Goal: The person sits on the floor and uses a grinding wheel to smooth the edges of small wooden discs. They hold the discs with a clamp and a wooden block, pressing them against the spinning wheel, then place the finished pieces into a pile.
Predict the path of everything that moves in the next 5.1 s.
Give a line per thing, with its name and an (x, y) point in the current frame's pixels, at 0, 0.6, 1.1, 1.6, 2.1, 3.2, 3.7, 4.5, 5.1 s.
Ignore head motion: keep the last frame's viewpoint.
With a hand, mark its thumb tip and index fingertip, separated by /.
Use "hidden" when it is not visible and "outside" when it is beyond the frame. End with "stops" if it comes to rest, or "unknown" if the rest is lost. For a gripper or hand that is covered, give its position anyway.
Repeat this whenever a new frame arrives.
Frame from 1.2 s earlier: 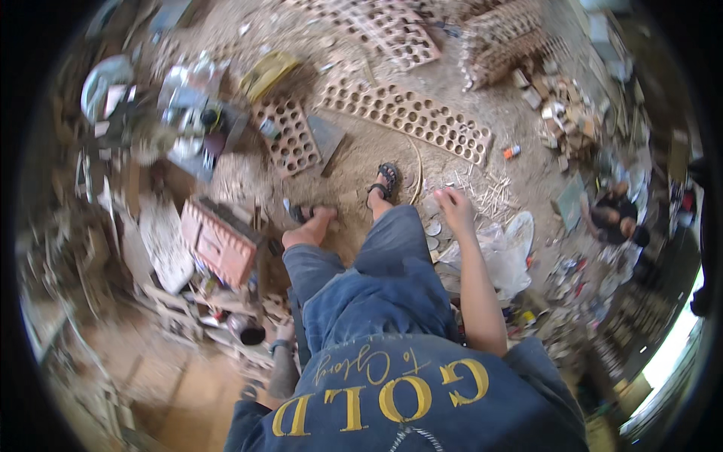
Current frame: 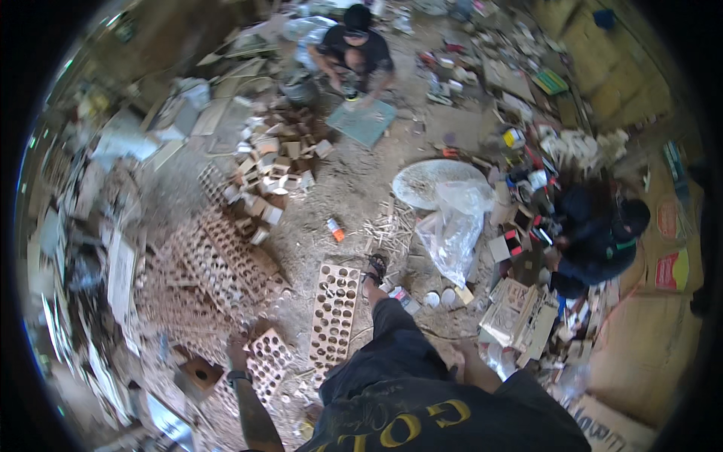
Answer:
left hand: (236, 335)/(238, 333) (295, 245)/(295, 254) (347, 71)/(343, 77) (400, 49)/(395, 53) (384, 40)/(382, 43) outside outside outside outside
right hand: (448, 336)/(450, 338) (483, 185)/(483, 192) (465, 211)/(463, 218) (524, 77)/(522, 80) (486, 23)/(485, 25) outside outside outside outside

